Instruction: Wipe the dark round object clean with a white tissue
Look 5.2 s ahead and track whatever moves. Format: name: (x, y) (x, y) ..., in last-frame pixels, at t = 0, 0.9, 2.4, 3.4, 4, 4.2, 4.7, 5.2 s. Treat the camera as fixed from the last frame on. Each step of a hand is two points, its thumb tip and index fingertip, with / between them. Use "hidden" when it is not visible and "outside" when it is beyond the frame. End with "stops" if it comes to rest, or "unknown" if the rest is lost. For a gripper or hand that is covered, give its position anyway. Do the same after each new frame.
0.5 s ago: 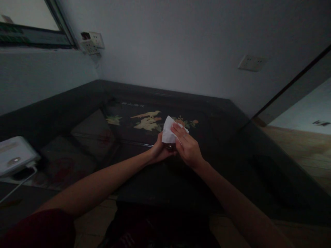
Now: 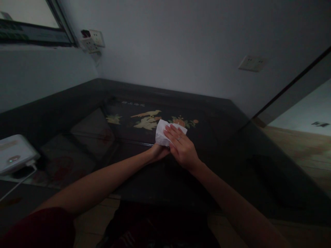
white tissue: (167, 133) (166, 133) (162, 136) (164, 135) (165, 134) (167, 133) (167, 135) (185, 132)
right hand: (170, 144)/(162, 131) (169, 144)/(161, 133) (166, 148)/(159, 134) (167, 147)/(165, 131) (167, 147)/(165, 129) (169, 144)/(167, 128) (173, 148)/(166, 130) (189, 133)/(186, 121)

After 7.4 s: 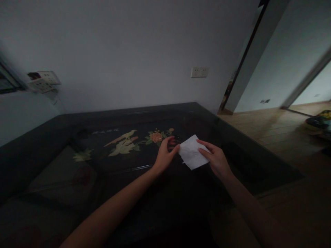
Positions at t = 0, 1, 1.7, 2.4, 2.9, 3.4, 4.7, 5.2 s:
white tissue: (193, 152) (191, 172) (191, 168) (185, 170) (184, 167) stops
left hand: (179, 145)/(175, 139) (185, 168)/(186, 163) (196, 178)/(190, 158) (187, 179)/(183, 162) (187, 178)/(182, 158) (156, 176)/(155, 183) (157, 176)/(146, 187) (155, 175)/(146, 187)
right hand: (198, 149)/(197, 141) (192, 158)/(194, 159) (196, 160)/(194, 158) (187, 169)/(183, 157) (185, 169)/(183, 152) (164, 172)/(168, 182) (140, 202)/(149, 211) (133, 205)/(151, 211)

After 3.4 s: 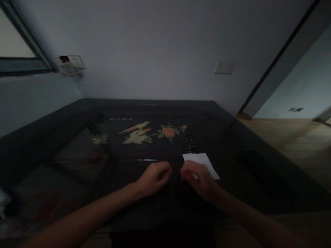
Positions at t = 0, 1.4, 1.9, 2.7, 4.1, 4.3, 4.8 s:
left hand: (171, 172)/(169, 178) (171, 172)/(159, 180) (170, 171)/(159, 181) (174, 169)/(163, 178) (173, 170)/(162, 179) stops
right hand: (182, 171)/(184, 181) (151, 193)/(158, 204) (147, 197)/(163, 206) (152, 188)/(163, 206) (151, 193)/(159, 208) (151, 194)/(158, 208) (151, 196)/(160, 210)

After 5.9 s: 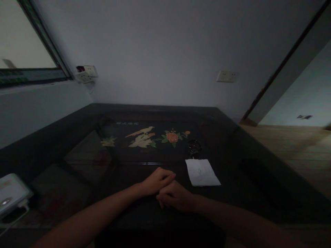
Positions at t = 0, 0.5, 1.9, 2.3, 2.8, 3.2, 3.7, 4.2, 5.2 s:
white tissue: (202, 172) (202, 172) (202, 172) (202, 172) (202, 172) (202, 172) (202, 172) (202, 172) (154, 163)
left hand: (176, 176)/(166, 184) (171, 166)/(165, 175) (172, 172)/(175, 173) (171, 170)/(173, 172) (171, 170)/(173, 173) (171, 171)/(175, 172) (174, 175)/(179, 174) (179, 179)/(188, 174) (152, 165)/(154, 159)
right hand: (157, 197)/(163, 210) (164, 173)/(168, 189) (195, 142)/(199, 134) (192, 150)/(196, 136) (192, 153)/(193, 138) stops

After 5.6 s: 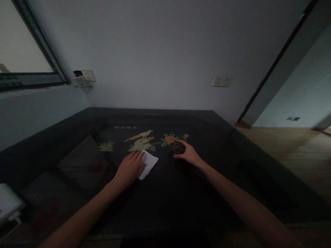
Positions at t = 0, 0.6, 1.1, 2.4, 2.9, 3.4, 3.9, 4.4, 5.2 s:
white tissue: (145, 165) (133, 160) (133, 160) (133, 165) stops
dark round glass object: (177, 149) (148, 146) (143, 144) stops
left hand: (145, 164)/(146, 156) (142, 165)/(142, 158) (143, 165)/(143, 158) (174, 178)/(174, 182) (174, 184)/(172, 188) stops
right hand: (174, 156)/(176, 141) (145, 153)/(148, 138) (139, 152)/(144, 138) (178, 158)/(173, 162) (175, 160)/(171, 166) (175, 161)/(172, 169) (174, 162)/(171, 170) (171, 167)/(171, 171) (172, 169)/(171, 172)

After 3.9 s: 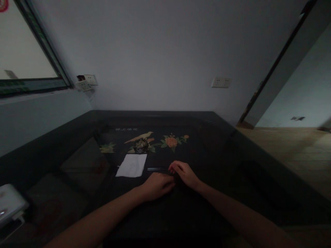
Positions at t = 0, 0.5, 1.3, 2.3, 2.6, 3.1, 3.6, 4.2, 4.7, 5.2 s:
right hand: (172, 163)/(169, 171) (169, 168)/(169, 172) stops

